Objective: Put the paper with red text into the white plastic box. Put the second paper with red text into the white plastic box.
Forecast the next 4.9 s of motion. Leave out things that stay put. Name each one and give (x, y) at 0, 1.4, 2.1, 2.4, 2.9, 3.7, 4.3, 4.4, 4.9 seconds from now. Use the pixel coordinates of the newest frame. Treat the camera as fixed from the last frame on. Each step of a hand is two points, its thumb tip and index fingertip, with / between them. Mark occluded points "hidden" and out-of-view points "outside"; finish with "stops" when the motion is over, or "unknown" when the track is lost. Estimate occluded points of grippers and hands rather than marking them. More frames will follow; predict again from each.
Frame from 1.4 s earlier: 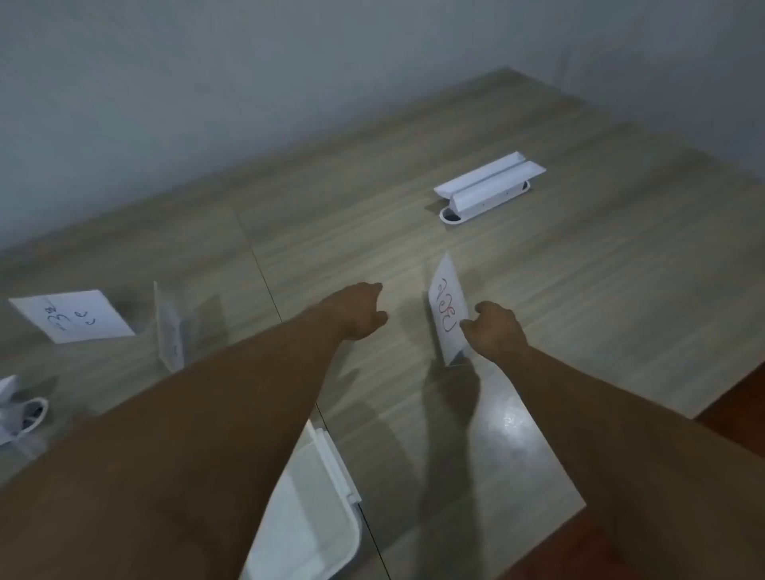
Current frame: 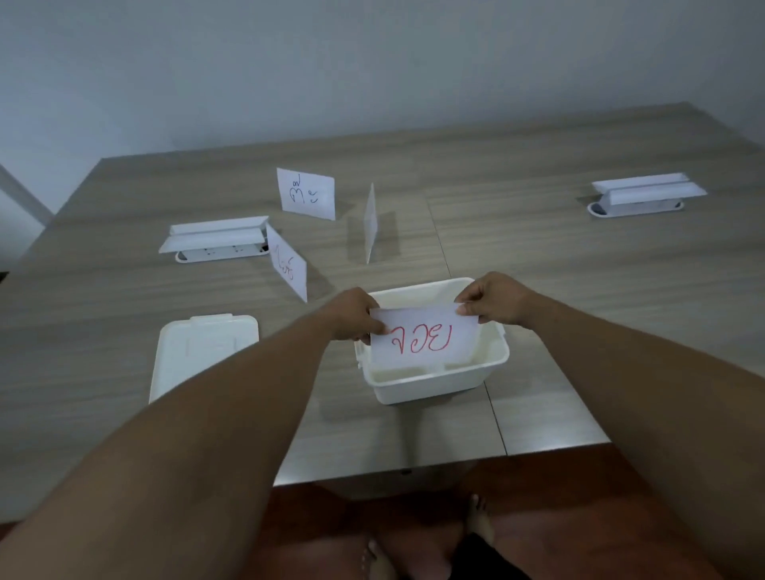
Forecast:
paper card with red text จอย: (422, 336) (393, 334) stops
paper card with red text ไอซ์: (287, 263) (287, 263) (287, 263) (291, 265) (295, 267) (390, 272) (393, 328) stops
white plastic box: (432, 347) (423, 344) (399, 316) stops
left hand: (387, 333)/(378, 332) (365, 327)/(355, 339) (318, 278)/(317, 298) (269, 251)/(272, 238) (267, 244)/(274, 240) (367, 254)/(365, 250) (361, 325)/(368, 325) (362, 322)/(366, 326) (347, 234)/(344, 244)
right hand: (462, 312)/(458, 307) (474, 304)/(482, 312) (436, 266)/(443, 264) (348, 260)/(355, 249) (310, 255)/(315, 262) (429, 251)/(429, 249) (429, 317)/(429, 322) (430, 313)/(431, 320) (426, 244)/(421, 254)

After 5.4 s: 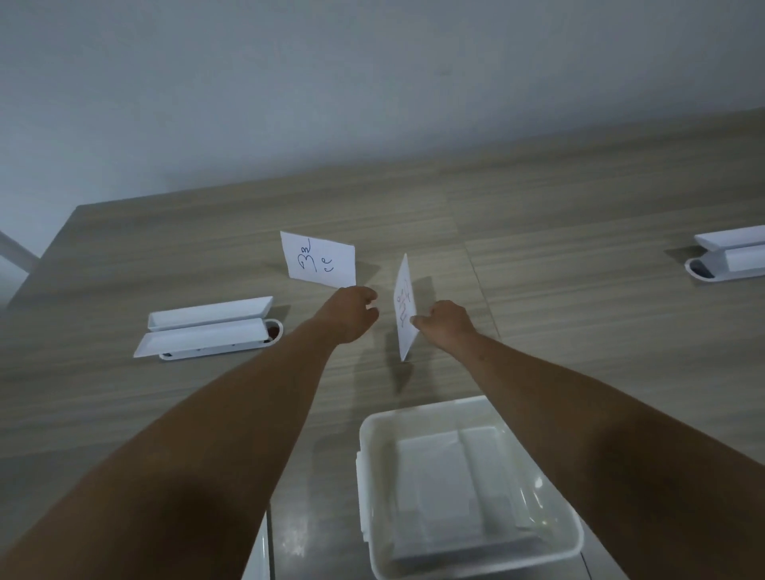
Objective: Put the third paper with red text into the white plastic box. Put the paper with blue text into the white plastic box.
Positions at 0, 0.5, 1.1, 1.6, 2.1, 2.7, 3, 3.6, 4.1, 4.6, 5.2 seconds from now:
paper card with red text มิ้น: (405, 307) (401, 326) (432, 388) (456, 510) (456, 505) (461, 524) hidden hidden hidden hidden hidden
paper card with blue text: (319, 259) (319, 259) (319, 259) (319, 259) (319, 259) (319, 259) (319, 259) (325, 262) (365, 287) (448, 402) (471, 524)
left hand: (375, 308)/(372, 294) (374, 303)/(369, 268) (390, 389)/(385, 375) (408, 513)/(404, 499) (405, 504)/(401, 501) (315, 307)/(307, 323) (296, 267)/(288, 252) (299, 275)/(286, 240) (330, 276)/(321, 271) (399, 392)/(390, 381) (429, 517)/(419, 521)
right hand: (412, 319)/(425, 327) (457, 305)/(445, 305) (494, 362)/(484, 358) (511, 496)/(502, 482) (509, 487)/(507, 483) (435, 323)/(428, 330) (375, 278)/(378, 260) (359, 253)/(356, 254) (422, 264)/(416, 267) (507, 365)/(507, 351) (530, 491)/(524, 491)

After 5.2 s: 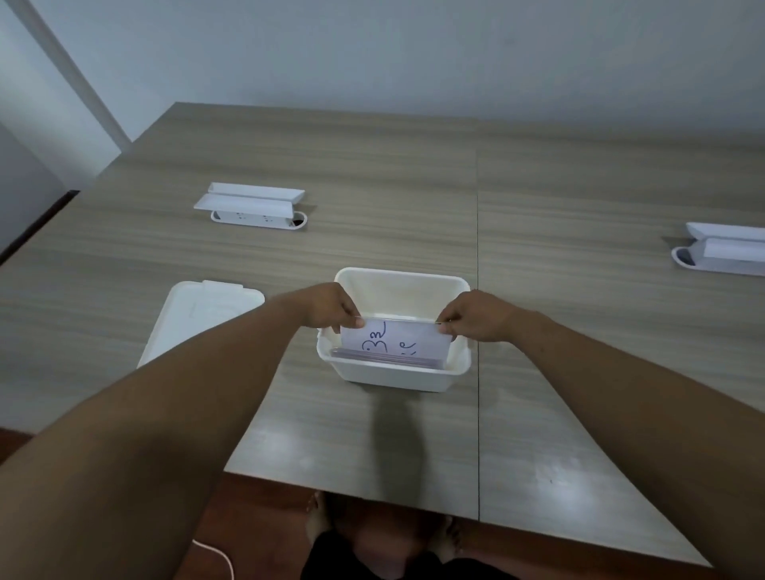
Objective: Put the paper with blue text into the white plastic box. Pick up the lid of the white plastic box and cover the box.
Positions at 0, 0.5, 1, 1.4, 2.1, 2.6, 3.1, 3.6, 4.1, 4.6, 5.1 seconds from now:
white plastic box: (396, 329) (396, 329) (406, 321) (406, 320) (382, 341) stops
white plastic lid: (197, 321) (197, 321) (197, 321) (197, 321) (197, 321) (212, 307) (307, 224) (396, 249) (397, 304) (407, 307) (408, 310)
left hand: (365, 325)/(358, 330) (344, 321)/(344, 305) (338, 308)/(336, 300) (315, 297)/(312, 292) (153, 338)/(153, 339) (169, 314)/(179, 323) (238, 193)/(263, 206) (318, 195)/(345, 204) (341, 263)/(345, 273) (350, 275)/(354, 283) (354, 275)/(355, 290)
right hand: (441, 329)/(439, 334) (463, 317)/(463, 308) (465, 323)/(465, 343) (467, 312)/(481, 306) (259, 332)/(262, 326) (261, 314)/(255, 327) (356, 257)/(350, 265) (423, 294)/(400, 305) (469, 301)/(468, 302) (473, 296)/(480, 293) (473, 294)/(479, 299)

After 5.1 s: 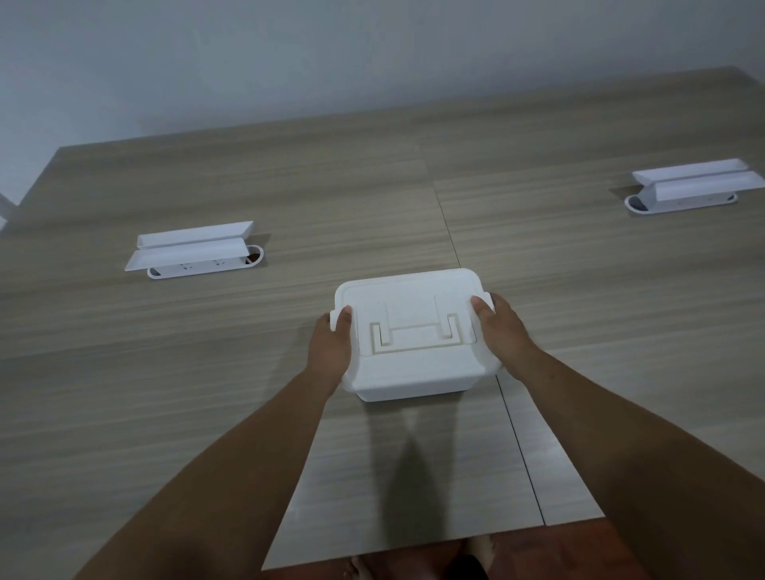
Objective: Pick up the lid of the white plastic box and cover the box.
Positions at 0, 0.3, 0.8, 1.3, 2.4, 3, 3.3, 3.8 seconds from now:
white plastic box: (415, 384) (415, 384) (415, 384) (415, 384) (415, 384) (415, 386) (404, 362) (393, 330)
white plastic lid: (415, 329) (416, 328) (414, 333) (410, 330) (410, 327) (412, 329) (401, 310) (391, 285)
left hand: (347, 306)/(349, 320) (348, 307)/(354, 335) (355, 317)/(362, 331) (339, 314)/(342, 337) (339, 311)/(332, 328) (335, 316)/(336, 339) (325, 298)/(327, 318) (318, 271)/(313, 280)
right hand: (478, 295)/(480, 296) (469, 301)/(465, 317) (470, 305)/(473, 312) (482, 302)/(480, 307) (480, 303)/(488, 306) (477, 307)/(483, 319) (467, 288)/(466, 301) (445, 260)/(458, 255)

